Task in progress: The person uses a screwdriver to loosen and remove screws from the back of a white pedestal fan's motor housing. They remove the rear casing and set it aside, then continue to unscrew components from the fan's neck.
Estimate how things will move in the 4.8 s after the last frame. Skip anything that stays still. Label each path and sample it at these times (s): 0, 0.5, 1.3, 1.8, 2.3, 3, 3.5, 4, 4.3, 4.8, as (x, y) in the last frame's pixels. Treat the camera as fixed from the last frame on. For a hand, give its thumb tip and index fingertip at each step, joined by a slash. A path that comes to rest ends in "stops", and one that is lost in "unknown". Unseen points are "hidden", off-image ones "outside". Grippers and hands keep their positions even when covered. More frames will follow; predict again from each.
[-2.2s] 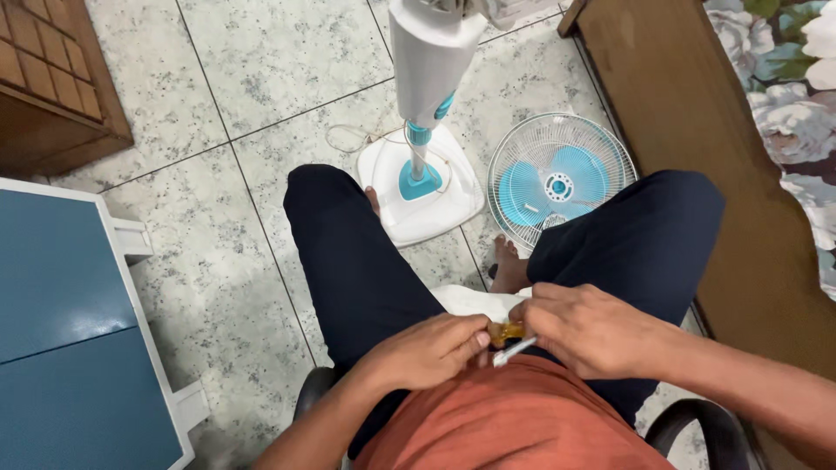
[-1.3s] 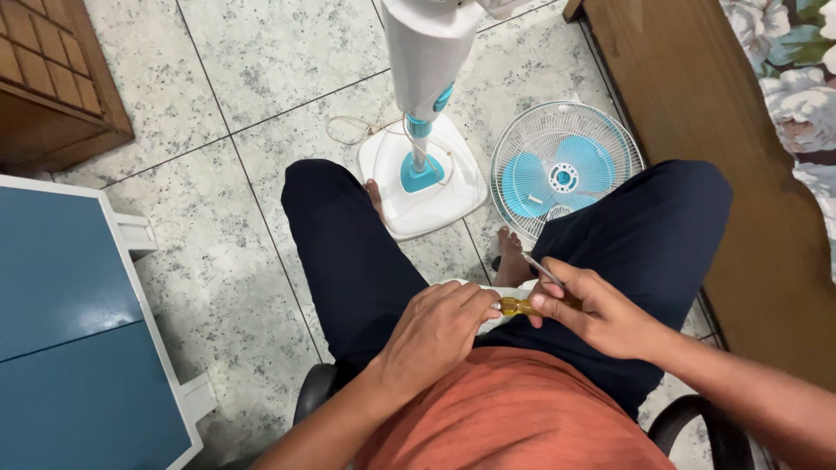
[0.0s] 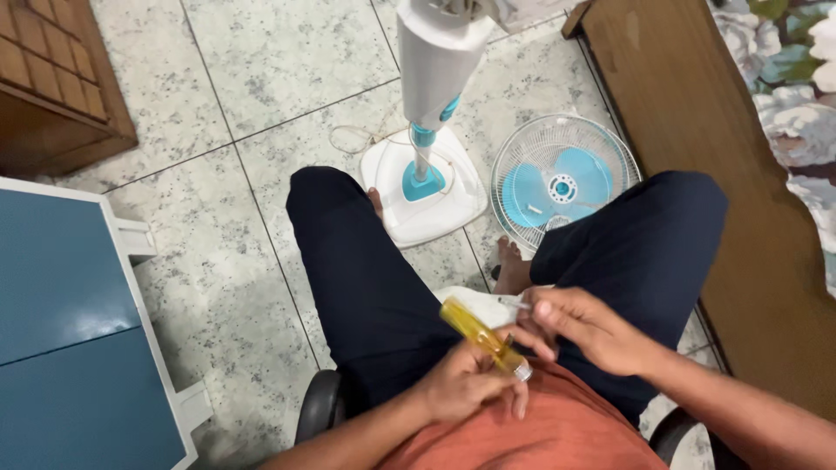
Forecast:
yellow screwdriver handle: (483, 337) (437, 261) (437, 261) (437, 261) (428, 267) (449, 215) (432, 174) (529, 196) (655, 245) (787, 256)
metal screwdriver bit: (515, 303) (484, 228) hidden hidden (336, 236) (335, 249) (307, 216) (387, 235) (580, 281) (759, 273)
metal screwdriver bit: (499, 334) (520, 385) hidden hidden hidden hidden (309, 209) (443, 221) (588, 266) (754, 258)
left hand: (523, 365)/(534, 361) (530, 413)/(513, 394) (330, 256)/(330, 265) (356, 245)/(353, 245) (380, 167)/(377, 160) (348, 246)/(348, 256) (315, 210)/(316, 212) (437, 233)/(438, 230) (558, 285)/(563, 273) (700, 276)/(719, 261)
right hand: (544, 302)/(543, 332) (495, 229)/(484, 252) (450, 255)/(448, 248) (434, 258)/(429, 249) (439, 261)/(427, 260) (461, 214)/(461, 225) (446, 176)/(441, 187) (532, 204)/(514, 196) (662, 252)/(621, 235) (819, 250)/(742, 252)

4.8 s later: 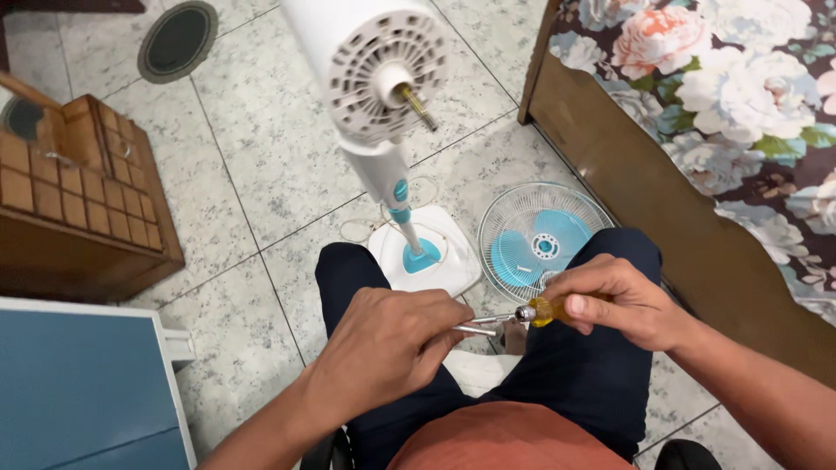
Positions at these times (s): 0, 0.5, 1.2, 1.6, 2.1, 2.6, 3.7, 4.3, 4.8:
yellow screwdriver handle: (549, 311) (557, 304) (554, 315) (557, 317) (558, 324) (557, 327) (574, 335) (546, 344) (575, 324)
metal screwdriver bit: (473, 330) (503, 314) (497, 314) (503, 318) (493, 320) (489, 318) (499, 340) (514, 349) (507, 330)
metal screwdriver bit: (490, 319) (509, 300) (503, 307) (508, 305) (500, 314) (498, 317) (509, 321) (514, 336) (510, 324)
left hand: (456, 336)/(463, 324) (460, 316)/(469, 309) (466, 318)/(462, 314) (465, 322)/(466, 314) (450, 323)/(456, 318) (459, 325)/(458, 323) (468, 336)/(465, 330) (507, 361)/(505, 332) (482, 343)/(483, 327)
right hand: (570, 303)/(540, 310) (577, 293)/(552, 302) (570, 294)/(555, 321) (569, 297)/(556, 324) (567, 316)/(554, 313) (566, 322)/(554, 311) (584, 316)/(559, 333) (550, 345)/(538, 328) (591, 315)/(567, 322)

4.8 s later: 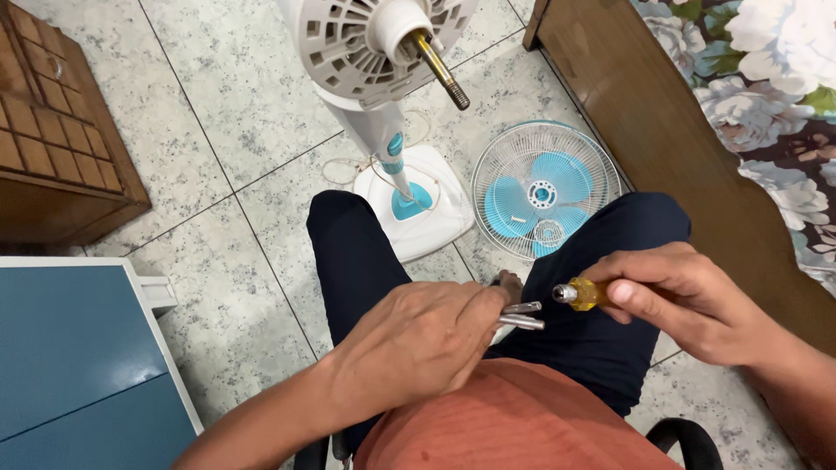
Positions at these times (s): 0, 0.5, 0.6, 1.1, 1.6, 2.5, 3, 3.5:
yellow screwdriver handle: (584, 294) (595, 305) (591, 308) (584, 304) (583, 311) (557, 314) (520, 324) (486, 332)
metal screwdriver bit: (521, 321) (514, 352) (514, 353) (508, 343) (518, 361) (439, 290) (462, 331) (462, 337)
metal screwdriver bit: (521, 308) (522, 317) (521, 317) (515, 313) (524, 326) (463, 271) (480, 313) (476, 318)
left hand: (486, 329)/(489, 312) (481, 331)/(467, 332) (490, 330)/(466, 334) (479, 328)/(471, 325) (474, 340)/(481, 305) (459, 295)/(472, 293) (510, 353)/(505, 295) (498, 359)/(495, 316)
right hand: (609, 291)/(579, 295) (592, 319)/(570, 306) (591, 319)/(569, 307) (586, 318)/(566, 302) (590, 321)/(566, 301) (564, 316)/(535, 320) (512, 321)/(495, 325) (505, 311)/(483, 297)

